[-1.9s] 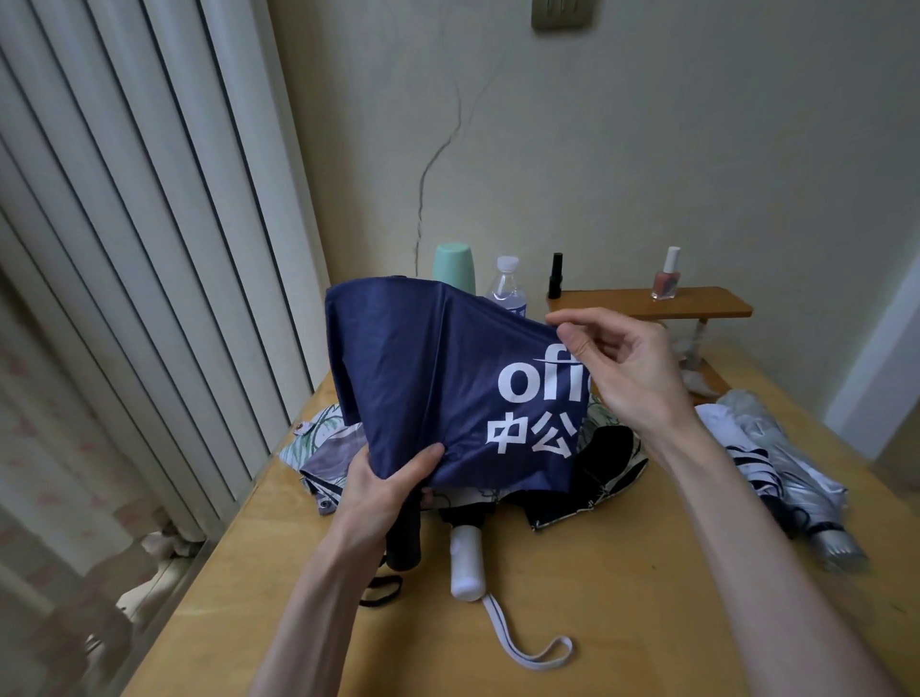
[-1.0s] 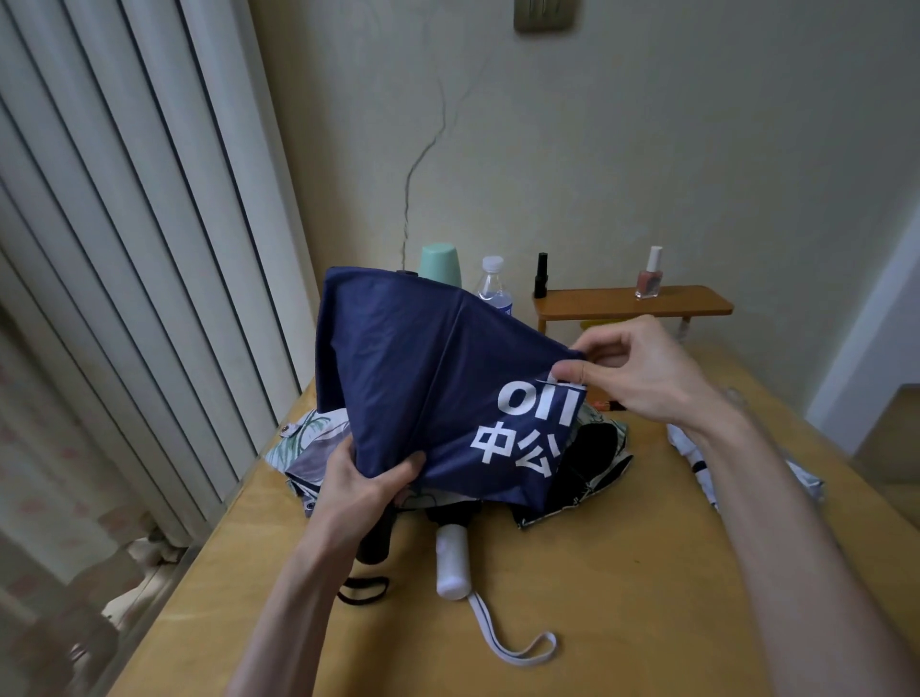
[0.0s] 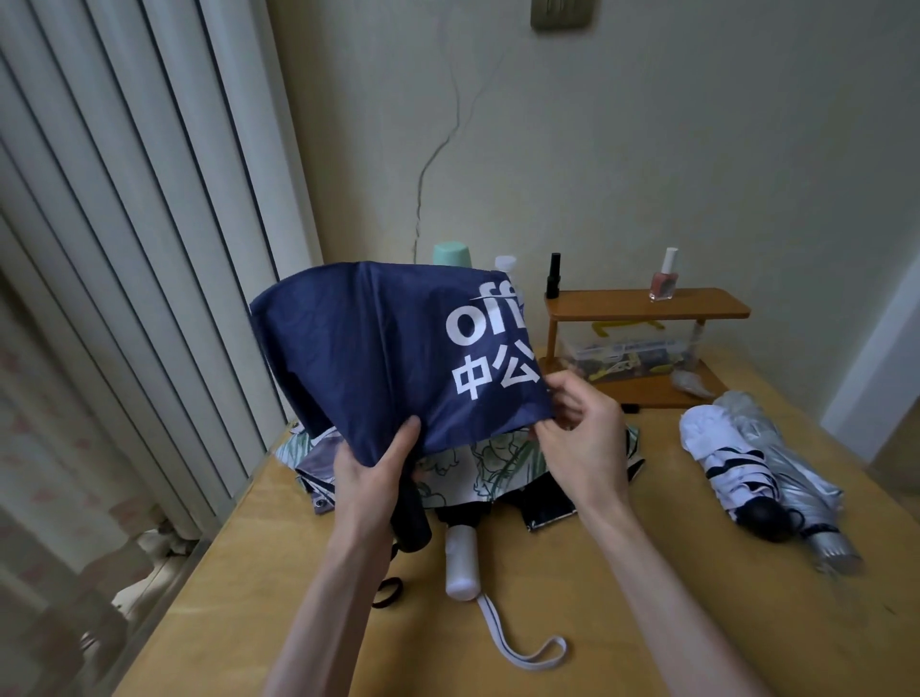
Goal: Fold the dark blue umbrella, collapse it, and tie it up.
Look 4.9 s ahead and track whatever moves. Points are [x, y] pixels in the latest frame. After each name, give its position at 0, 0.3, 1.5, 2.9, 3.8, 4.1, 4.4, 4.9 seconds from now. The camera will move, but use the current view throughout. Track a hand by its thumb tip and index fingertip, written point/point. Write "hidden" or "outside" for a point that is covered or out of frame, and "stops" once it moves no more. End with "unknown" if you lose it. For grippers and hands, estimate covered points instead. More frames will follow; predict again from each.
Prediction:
dark blue folding umbrella: [391, 371] [383, 372] [429, 414] [430, 415] [430, 408] [446, 412] [467, 402] [469, 386]
left hand: [415, 418]/[398, 415] [408, 412]/[391, 413] [426, 483]/[403, 448] [431, 479]/[391, 444] [420, 469]/[391, 444] [429, 485]/[406, 461] [474, 539]/[470, 494] [489, 439]/[491, 455]
right hand: [526, 408]/[530, 386] [531, 410]/[536, 366] [526, 388]/[520, 388] [578, 431]/[565, 428] [584, 399]/[581, 388] [593, 368]/[566, 348] [453, 269]/[458, 266] [424, 246]/[441, 221]

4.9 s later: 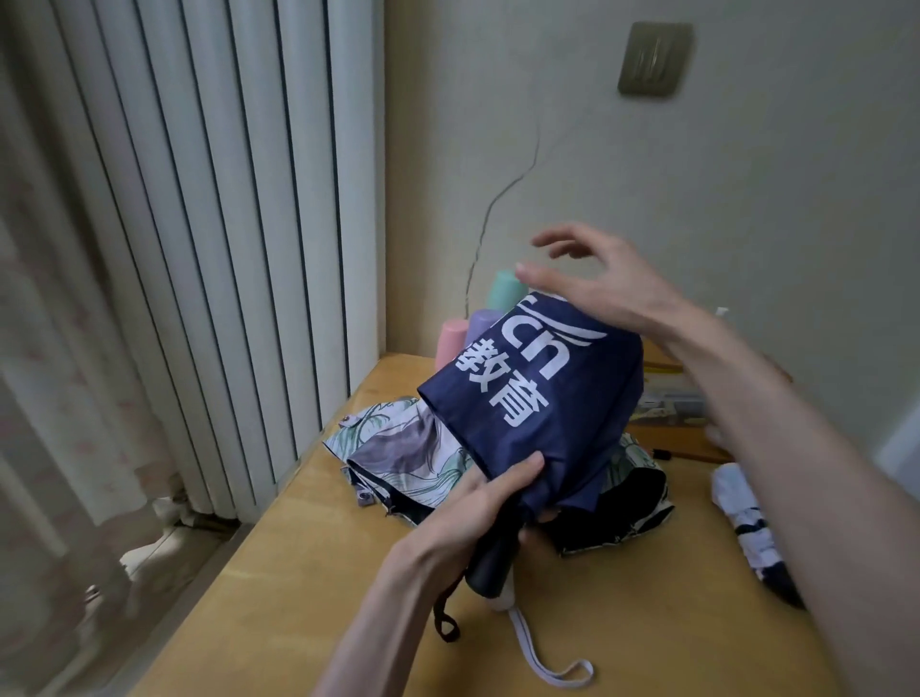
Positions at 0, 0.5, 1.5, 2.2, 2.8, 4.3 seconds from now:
dark blue folding umbrella: [535, 410] [518, 403] [545, 412] [488, 412] [463, 401] [493, 402]
left hand: [552, 461]/[545, 476] [496, 408]/[516, 442] [556, 457]/[528, 418] [467, 415]/[479, 443] [456, 417]/[449, 431] [486, 433]/[470, 435]
right hand: [520, 280]/[530, 258] [524, 311]/[550, 293] [545, 308]/[565, 310] [538, 400]/[534, 350] [623, 418]/[617, 405] [613, 432]/[629, 406]

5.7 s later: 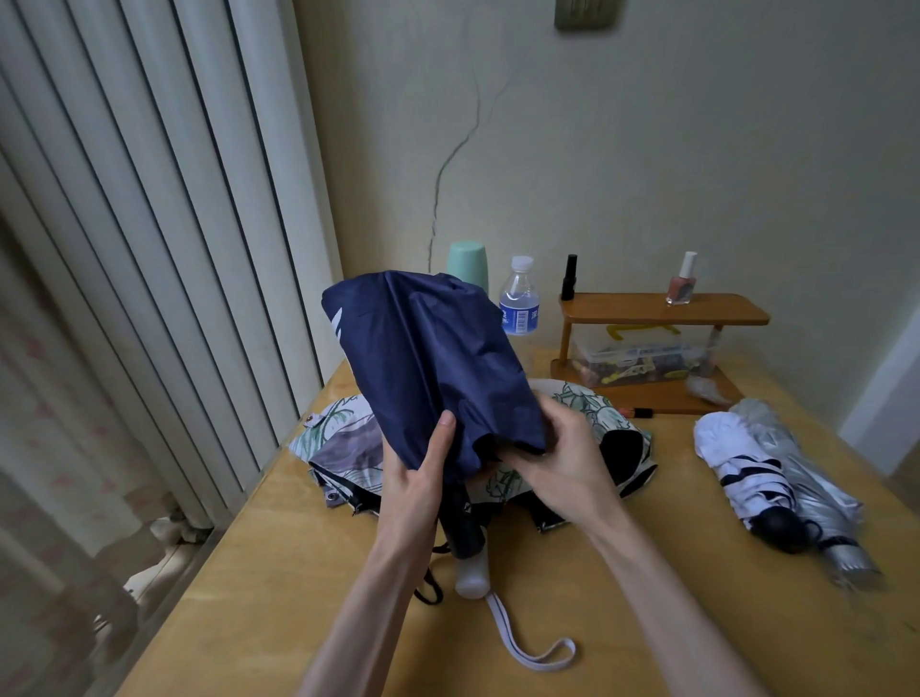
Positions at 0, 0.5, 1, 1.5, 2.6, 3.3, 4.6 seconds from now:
dark blue folding umbrella: [428, 381] [420, 378] [425, 381] [475, 416] [472, 421] [467, 409] [470, 402]
left hand: [455, 411]/[432, 395] [428, 413]/[389, 395] [439, 416]/[389, 387] [460, 465]/[427, 401] [454, 454]/[410, 394] [455, 450]/[408, 390] [462, 440]/[416, 395]
right hand: [479, 446]/[491, 404] [543, 416]/[542, 382] [545, 458]/[534, 382] [543, 393]/[542, 360] [600, 434]/[606, 430] [586, 402]/[589, 398] [593, 364]/[588, 356]

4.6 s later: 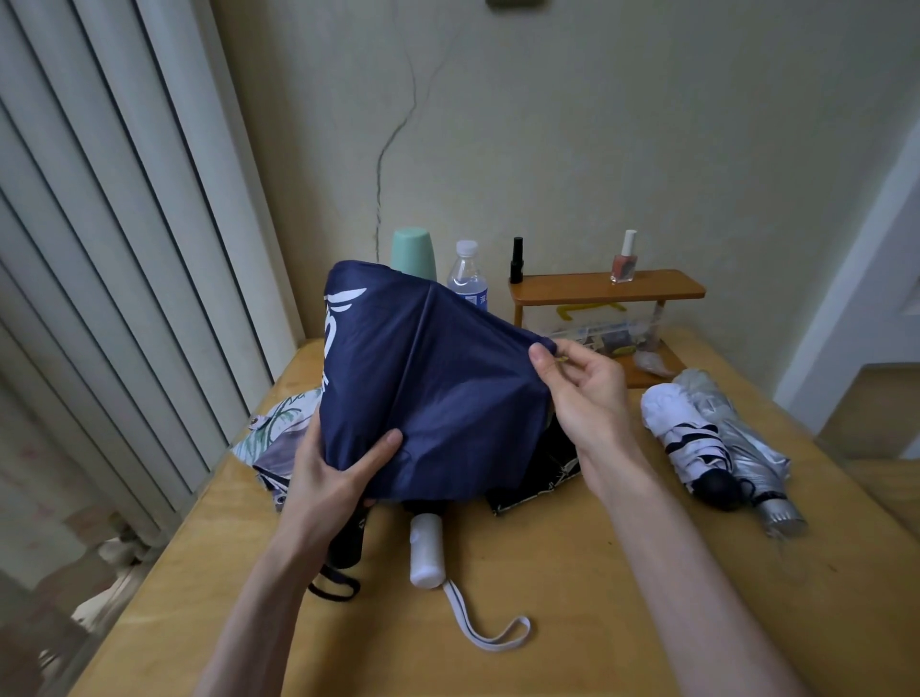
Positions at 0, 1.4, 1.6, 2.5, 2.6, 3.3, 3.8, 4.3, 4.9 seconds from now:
dark blue folding umbrella: [414, 391] [418, 390] [415, 387] [360, 368] [356, 365] [414, 380] [389, 364] [409, 366] [470, 329]
left hand: [406, 430]/[359, 388] [408, 432]/[355, 379] [404, 423]/[359, 378] [359, 399]/[307, 381] [356, 395]/[303, 382] [415, 471]/[381, 384] [412, 392]/[412, 416] [371, 418]/[406, 425] [454, 394]/[383, 312]
right hand: [536, 345]/[530, 337] [526, 358]/[524, 345] [519, 351]/[516, 350] [481, 391]/[475, 396] [487, 396]/[477, 398] [496, 277]/[492, 241] [324, 251]/[298, 206] [387, 258]/[429, 273] [433, 211]/[453, 225]

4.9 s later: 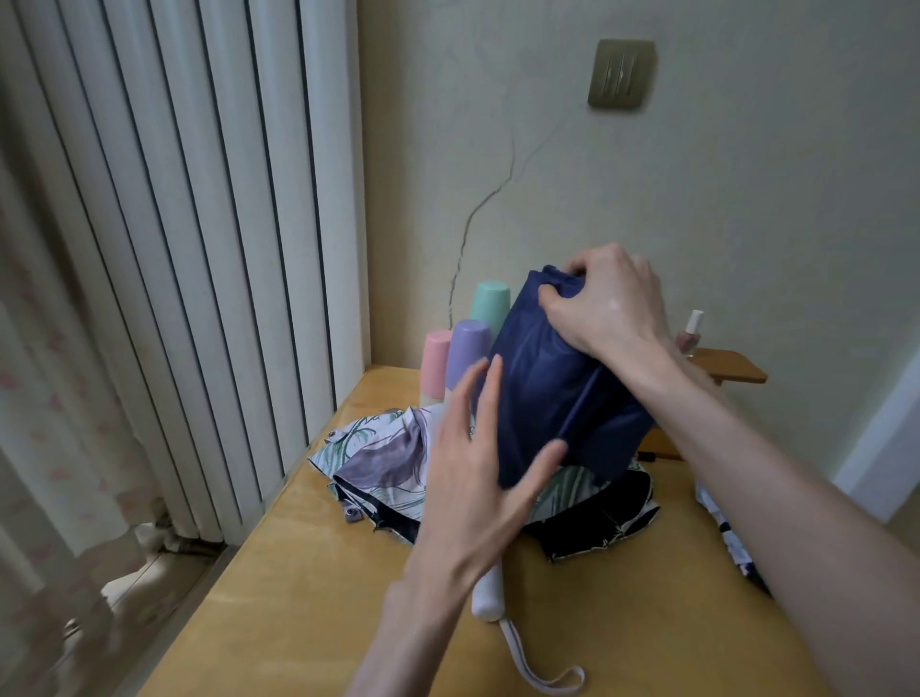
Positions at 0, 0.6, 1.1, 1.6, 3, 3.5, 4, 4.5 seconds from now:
dark blue folding umbrella: [561, 385] [515, 392] [503, 417] [487, 415] [459, 404] [459, 397] stops
left hand: [552, 442]/[495, 361] [509, 466]/[467, 408] [514, 460]/[479, 454] [482, 433]/[462, 458] [444, 417]/[432, 424] [468, 427]/[427, 413] stops
right hand: [545, 282]/[558, 295] [494, 297]/[519, 303] [518, 287]/[516, 294] [559, 360]/[561, 337] [596, 426]/[612, 408] [594, 436]/[579, 399] [503, 467]/[504, 424] [487, 489]/[498, 434]

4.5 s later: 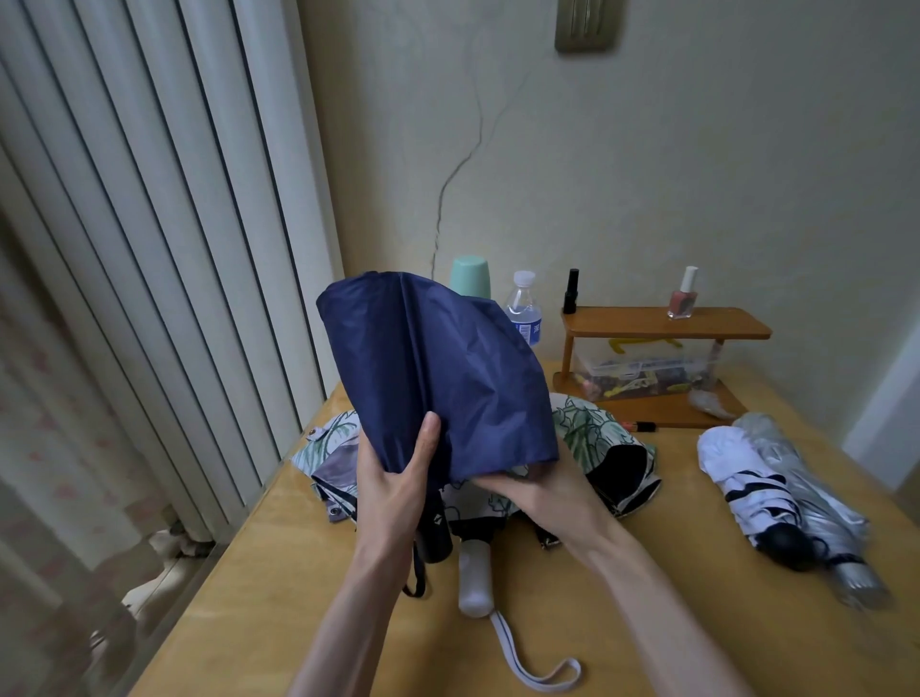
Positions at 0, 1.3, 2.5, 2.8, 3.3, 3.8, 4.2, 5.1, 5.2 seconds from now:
dark blue folding umbrella: [434, 385] [443, 397] [418, 385] [448, 414] [470, 438] [461, 437] [426, 410] [463, 407] [463, 403]
left hand: [436, 419]/[405, 402] [467, 442]/[419, 405] [426, 423]/[389, 407] [445, 447]/[409, 403] [442, 474]/[418, 435] [433, 476]/[407, 430] [422, 454]/[379, 407] [463, 441]/[420, 399] [461, 435]/[417, 396]
right hand: [462, 479]/[472, 419] [505, 413]/[511, 410] [562, 430]/[543, 369] [535, 412]/[542, 337] [570, 433]/[573, 437] [589, 444]/[590, 446] [591, 393]/[590, 375] [591, 381]/[587, 395] [601, 375]/[596, 383]

